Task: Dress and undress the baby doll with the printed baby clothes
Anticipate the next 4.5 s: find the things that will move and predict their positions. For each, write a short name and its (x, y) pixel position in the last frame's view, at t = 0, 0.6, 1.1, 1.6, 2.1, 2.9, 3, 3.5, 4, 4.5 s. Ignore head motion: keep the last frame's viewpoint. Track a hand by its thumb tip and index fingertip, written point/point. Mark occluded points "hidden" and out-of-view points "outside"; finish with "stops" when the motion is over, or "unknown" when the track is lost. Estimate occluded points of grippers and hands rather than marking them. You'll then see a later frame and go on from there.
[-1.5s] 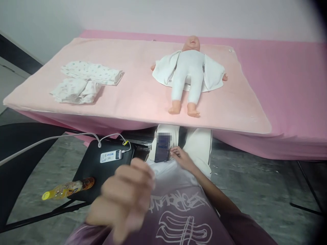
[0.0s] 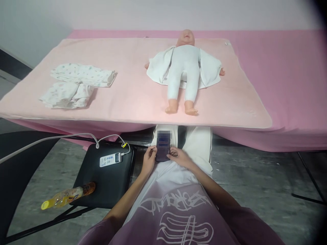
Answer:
left hand: (157, 147)/(158, 149) (155, 145)/(157, 148) (157, 133)/(157, 130) (157, 132)/(160, 132) (157, 132)/(160, 132) (156, 133)/(159, 132) (157, 133)/(159, 132) (157, 133)/(160, 131) (156, 135)/(158, 132) (156, 148)/(156, 138)
right hand: (166, 156)/(167, 154) (167, 155)/(168, 154) (167, 154)/(169, 154) (168, 149)/(172, 154) (168, 149)/(172, 154) (167, 154)/(167, 154) (167, 156)/(167, 153) (167, 158)/(167, 154) (168, 155)/(167, 155) (166, 150)/(169, 152)

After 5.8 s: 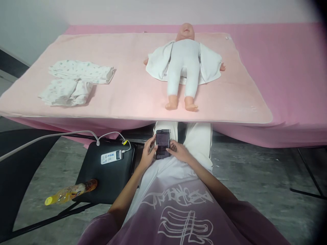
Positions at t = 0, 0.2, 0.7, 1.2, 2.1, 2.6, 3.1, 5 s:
black smartphone: (162, 144) (163, 145) (163, 144) (163, 144) (163, 144) (163, 144) (156, 147) hidden
left hand: (157, 145)/(156, 136) (157, 145)/(156, 136) (158, 145)/(156, 136) (160, 141)/(156, 136) (158, 134)/(157, 131) (157, 136)/(156, 132) (145, 144)/(154, 142) unknown
right hand: (167, 149)/(170, 149) (168, 147)/(170, 148) (167, 149)/(170, 148) (167, 147)/(170, 148) (169, 146)/(170, 148) (169, 146)/(170, 148) (162, 146)/(163, 147) (160, 147)/(159, 151)

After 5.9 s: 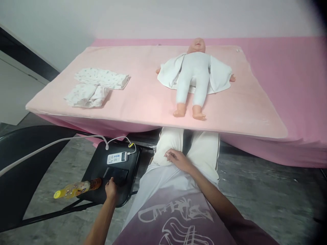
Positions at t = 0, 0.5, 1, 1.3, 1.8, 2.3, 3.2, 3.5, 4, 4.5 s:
black smartphone: (116, 176) (117, 163) hidden hidden hidden hidden hidden hidden hidden hidden
baby doll: (195, 73) (195, 73) (193, 76) (191, 79) (199, 74) (202, 74) (195, 78) (194, 78) (188, 75) (189, 75)
white printed baby shirt: (195, 73) (195, 73) (191, 76) (190, 73) (184, 76) (185, 78) (191, 78) (192, 78) (201, 82) (202, 79)
left hand: (117, 171)/(117, 175) (158, 158)/(159, 154) (179, 62)/(176, 62) (174, 67)/(174, 64) (170, 63)/(172, 63) (176, 61)/(174, 64) (211, 70)/(213, 64) (215, 66)/(214, 62) (208, 57)/(204, 49) (203, 57)/(203, 49)
right hand: (166, 154)/(165, 158) (197, 141)/(192, 143) (180, 63)/(181, 61) (175, 73)/(176, 66) (188, 58)/(190, 44) (192, 55)/(194, 42) (211, 71)/(211, 65) (215, 71)/(212, 66) (221, 73)/(218, 70) (222, 70)/(223, 58)

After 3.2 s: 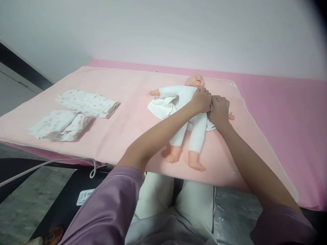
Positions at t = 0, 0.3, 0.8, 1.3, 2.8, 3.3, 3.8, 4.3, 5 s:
baby doll: (191, 110) (190, 109) (184, 108) (184, 110) (313, 127) (324, 131) outside stops
white printed baby shirt: (186, 111) (188, 111) (197, 115) (199, 116) (190, 112) stops
left hand: (208, 105)/(210, 99) (212, 101)/(211, 97) (204, 94)/(201, 85) (200, 94)/(200, 86) (281, 104)/(266, 102) (276, 111)/(282, 109) (202, 105)/(200, 101) (154, 109)/(151, 111) (169, 102)/(170, 98)
right hand: (208, 107)/(208, 99) (212, 106)/(209, 101) (218, 108)/(215, 104) (220, 108)/(221, 96) unknown

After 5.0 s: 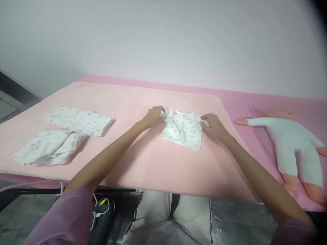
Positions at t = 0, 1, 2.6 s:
white printed baby shirt: (183, 128) (192, 104) (198, 115)
left hand: (164, 119)/(165, 115) (187, 80)/(181, 82) (228, 74)/(208, 75)
right hand: (200, 122)/(199, 119) (210, 99)/(213, 99) (246, 60)/(220, 75)

